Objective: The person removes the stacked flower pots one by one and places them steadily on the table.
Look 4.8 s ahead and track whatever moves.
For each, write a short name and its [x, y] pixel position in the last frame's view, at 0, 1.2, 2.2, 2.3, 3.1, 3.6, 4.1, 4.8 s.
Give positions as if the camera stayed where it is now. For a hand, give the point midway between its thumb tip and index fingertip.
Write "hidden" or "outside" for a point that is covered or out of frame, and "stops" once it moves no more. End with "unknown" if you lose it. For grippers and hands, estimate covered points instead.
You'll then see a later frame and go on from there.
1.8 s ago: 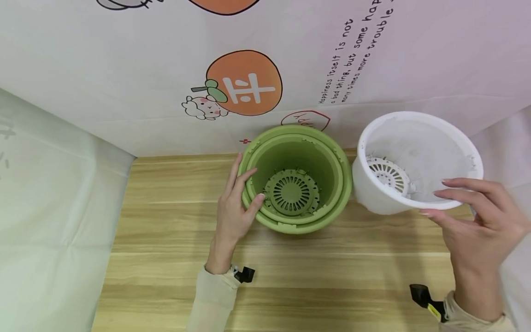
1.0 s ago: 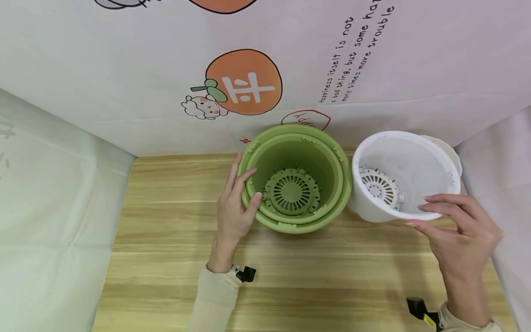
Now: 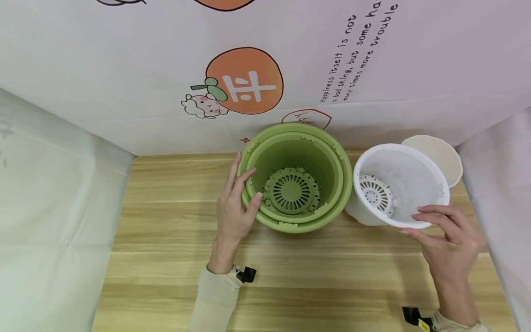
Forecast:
white plastic flower pot: [397, 186] [388, 190] [383, 188] stops
left hand: [263, 181] [263, 181] [263, 182] [264, 181] [270, 190] [276, 201] [281, 210] [277, 219]
right hand: [415, 220] [399, 224] [396, 218] [399, 217] [390, 193] [370, 185] [350, 181] [340, 182]

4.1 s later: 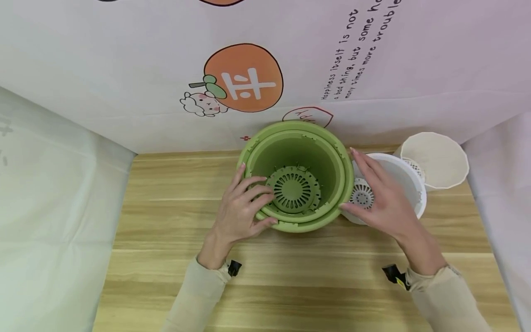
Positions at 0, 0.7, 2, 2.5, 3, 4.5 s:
left hand: [281, 209] [277, 219] stops

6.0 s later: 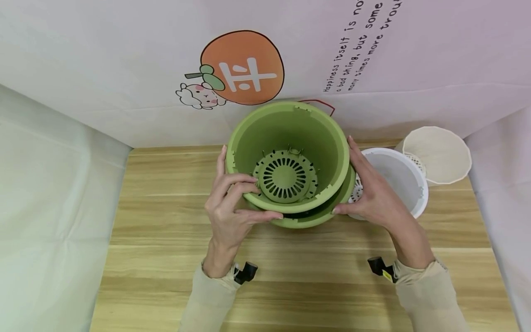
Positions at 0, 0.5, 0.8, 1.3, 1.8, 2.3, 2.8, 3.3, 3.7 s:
smaller green flower pot: [288, 159] [288, 159] [288, 158] [290, 153] [289, 153] [288, 150] [288, 141] [283, 137] [268, 130]
left hand: [274, 203] [273, 202] [272, 202] [273, 200] [272, 203] [273, 202] [268, 197] [262, 197] [247, 194]

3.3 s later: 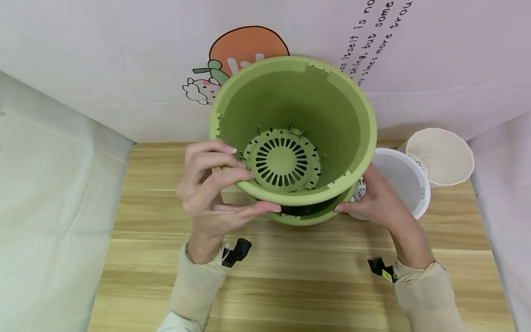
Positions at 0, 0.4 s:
smaller green flower pot: [292, 133] [277, 126]
left hand: [270, 192] [255, 189]

